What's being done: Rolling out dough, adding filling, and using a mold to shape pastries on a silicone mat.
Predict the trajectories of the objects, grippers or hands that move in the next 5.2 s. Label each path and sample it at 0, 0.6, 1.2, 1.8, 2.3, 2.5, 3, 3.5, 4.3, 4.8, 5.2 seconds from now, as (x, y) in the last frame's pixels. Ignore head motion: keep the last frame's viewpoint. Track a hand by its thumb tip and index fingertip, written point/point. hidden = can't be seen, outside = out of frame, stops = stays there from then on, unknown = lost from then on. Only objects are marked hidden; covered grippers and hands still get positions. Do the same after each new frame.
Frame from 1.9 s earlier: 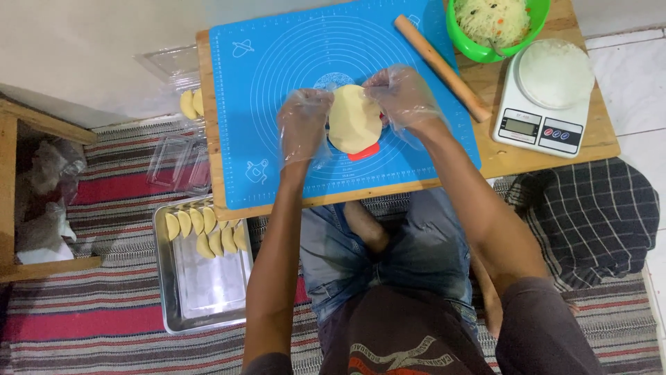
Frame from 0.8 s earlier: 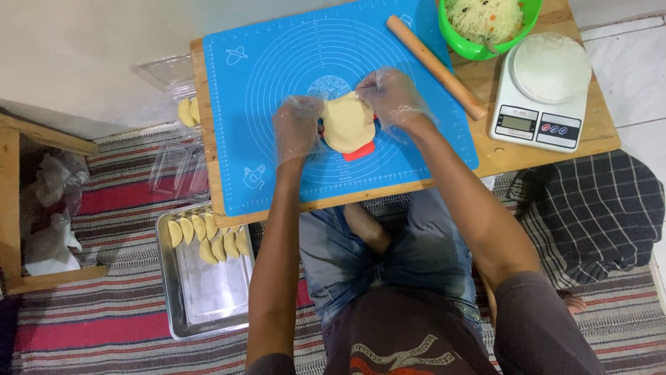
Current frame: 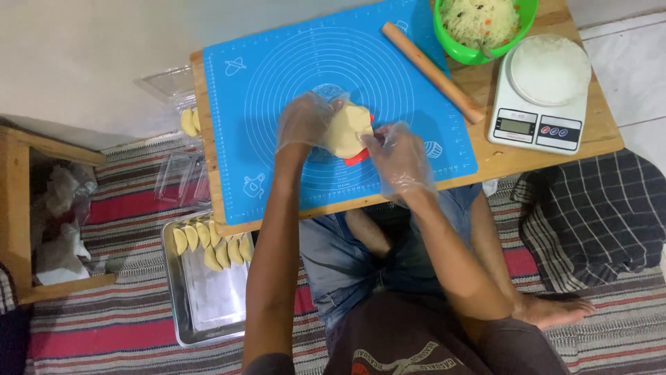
round dough wrapper / pastry: (347, 130) (349, 146) (344, 157) (348, 161) (350, 164) (348, 168) (353, 168) (350, 158) (344, 143) (346, 135) (349, 134)
red plastic pastry mold: (356, 152) (362, 164) (363, 173) (369, 174) (373, 176) (375, 176) (378, 172) (377, 161) (373, 132) (378, 130) (381, 128)
left hand: (341, 103)/(326, 109) (346, 114)/(327, 129) (323, 132)/(319, 144) (324, 135)/(323, 151) (321, 133)/(334, 150) (322, 132)/(334, 146) (352, 131)/(348, 149) (331, 135)/(329, 146) (341, 152)/(325, 144) (357, 157)/(331, 143) (347, 155)/(330, 141)
right hand: (367, 135)/(380, 137) (375, 142)/(371, 143) (368, 140)/(368, 142) (357, 134)/(364, 138) (351, 133)/(355, 143) (347, 132)/(351, 144) (348, 141)/(352, 142) (358, 134)/(359, 136) (360, 150)/(366, 130) (354, 159)/(370, 131) (358, 158)/(374, 127)

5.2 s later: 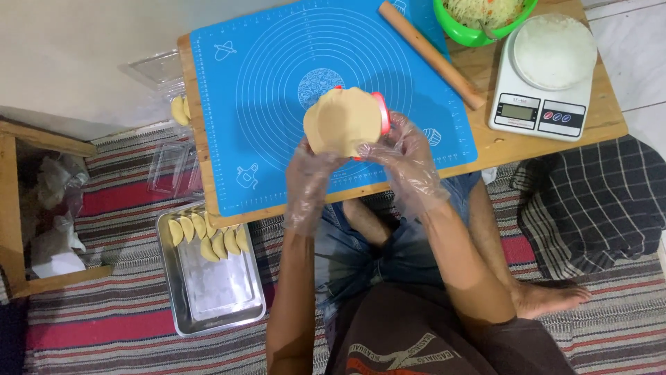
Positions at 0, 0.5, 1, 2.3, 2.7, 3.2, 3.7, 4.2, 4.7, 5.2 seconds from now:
round dough wrapper / pastry: (343, 122) (339, 125) (374, 46) (390, 31) (389, 32) (395, 35) (402, 35) stops
red plastic pastry mold: (377, 116) (363, 116) (402, 42) (417, 30) (415, 30) (421, 34) (428, 34) (427, 43) (429, 32) (428, 41)
metal spoon: (487, 30) (487, 30) (508, 6) outside outside outside outside (499, 9) outside (501, 4)
left hand: (342, 145)/(324, 130) (313, 111)/(320, 117) (355, 29)/(361, 16) (371, 9)/(376, 20) (371, 8)/(376, 21) (376, 10)/(380, 23) (385, 12)/(389, 23) (384, 13)/(386, 21) (386, 11)/(381, 11) (384, 12)/(388, 20)
right hand: (353, 147)/(370, 115) (412, 108)/(418, 95) outside/(499, 14) outside outside outside outside outside/(539, 4) outside outside

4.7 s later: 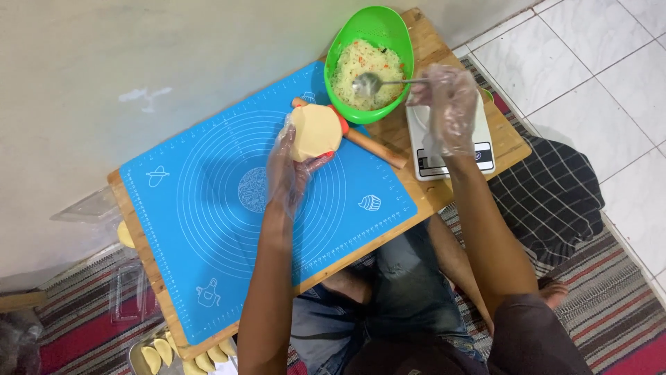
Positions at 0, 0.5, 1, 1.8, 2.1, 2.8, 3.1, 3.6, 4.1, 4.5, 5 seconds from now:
round dough wrapper / pastry: (314, 131) (316, 133) (315, 131) (302, 130) (302, 131) (299, 128) (300, 130) (299, 128) (310, 123) (318, 125) (316, 127)
red plastic pastry mold: (338, 126) (340, 132) (340, 132) (323, 119) (323, 121) (320, 117) (320, 119) (319, 116) (331, 109) (341, 126) (337, 121)
metal spoon: (393, 82) (388, 96) (389, 92) (403, 85) (391, 87) (402, 70) (401, 85) (403, 63) (409, 54) (364, 88) (334, 106)
left hand: (294, 125)/(293, 115) (293, 123)/(301, 121) (291, 122)/(298, 120) (280, 124)/(283, 110) (279, 125)/(284, 108) (276, 124)/(280, 107) (276, 124)/(281, 107) (275, 124)/(280, 107) (281, 129)/(285, 103) (280, 126)/(294, 102) (277, 123)/(294, 101)
right hand: (442, 71)/(427, 75) (422, 75)/(410, 82) (427, 78)/(417, 84) (444, 66)/(433, 72) (427, 64)/(418, 72) (442, 58)/(429, 68) (436, 65)/(426, 74) (444, 52)/(433, 62) (454, 36)/(444, 52) (412, 60)/(403, 66) (354, 82)/(361, 89)

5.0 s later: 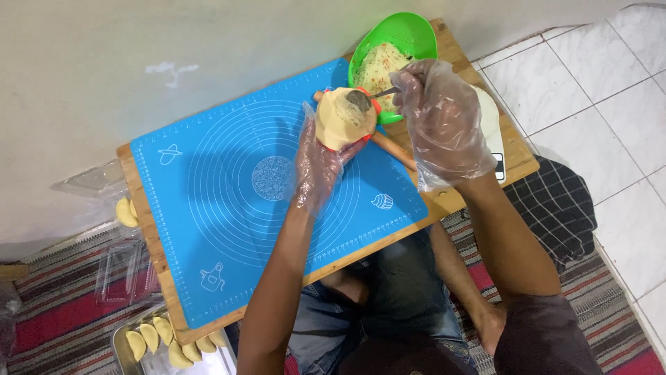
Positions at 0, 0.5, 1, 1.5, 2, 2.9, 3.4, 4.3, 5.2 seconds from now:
round dough wrapper / pastry: (344, 119) (343, 117) (341, 117) (324, 110) (305, 198) (266, 274) (294, 290) (289, 311) (261, 324)
red plastic pastry mold: (366, 115) (367, 107) (365, 104) (348, 97) (331, 179) (275, 268) (296, 285) (289, 308) (262, 322)
metal spoon: (379, 95) (374, 96) (378, 96) (423, 93) (416, 104) stops
left hand: (308, 110)/(324, 91) (304, 110)/(325, 92) (301, 111)/(324, 90) (265, 100)/(305, 89) (234, 200)/(288, 179) (275, 278)/(257, 249) (199, 297)/(247, 256) (254, 309)/(260, 290) (245, 306)/(208, 316)
right hand: (402, 74)/(403, 83) (407, 75)/(400, 81) (413, 78)/(406, 83) (462, 93)/(455, 87) (439, 163)/(442, 155) (298, 293)/(285, 262) (295, 313)/(296, 267) (287, 318)/(277, 300) (273, 343)/(263, 311)

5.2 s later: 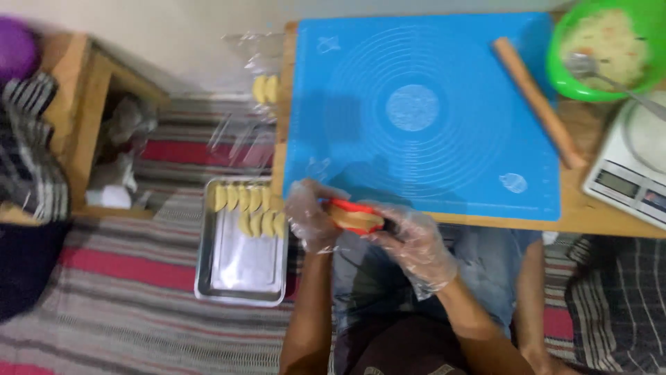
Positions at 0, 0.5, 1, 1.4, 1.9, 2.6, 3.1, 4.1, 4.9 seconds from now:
round dough wrapper / pastry: (355, 218) (339, 213) (361, 199) (387, 191) (380, 201) hidden hidden hidden hidden
red plastic pastry mold: (356, 217) (345, 212) (363, 199) (385, 191) (376, 198) (369, 192) (357, 170) (367, 152) (367, 152)
scrap of excess dough: hidden hidden hidden hidden hidden (398, 218) (457, 236) (490, 253) (637, 314)
left hand: (347, 196)/(317, 187) (314, 181)/(324, 184) (349, 177)/(338, 166) (376, 201)/(381, 154) (401, 213)/(388, 188) (360, 189)/(368, 179) (348, 153)/(357, 153) (350, 181)/(347, 185) (660, 288)/(648, 281)
right hand: (358, 238)/(362, 208) (350, 231)/(357, 204) (366, 208)/(368, 189) (397, 207)/(412, 186) (404, 208)/(413, 170) (403, 222)/(397, 200) (448, 244)/(456, 224) (479, 259)/(482, 240) (620, 303)/(620, 307)

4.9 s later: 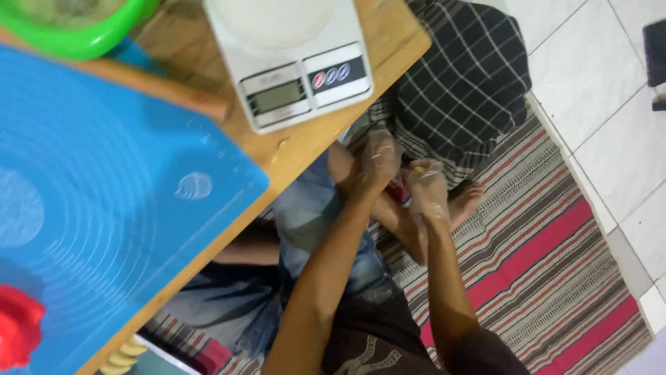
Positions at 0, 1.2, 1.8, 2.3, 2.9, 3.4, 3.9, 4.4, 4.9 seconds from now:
red plastic pastry mold: (15, 327) (15, 327) (15, 327) (21, 332) outside outside outside outside outside
left hand: (412, 137)/(404, 136) (404, 222)/(402, 216) outside/(28, 347) outside outside outside outside outside outside
right hand: (403, 172)/(408, 169) (413, 187)/(423, 188) (10, 374)/outside (15, 362)/outside outside outside outside outside outside

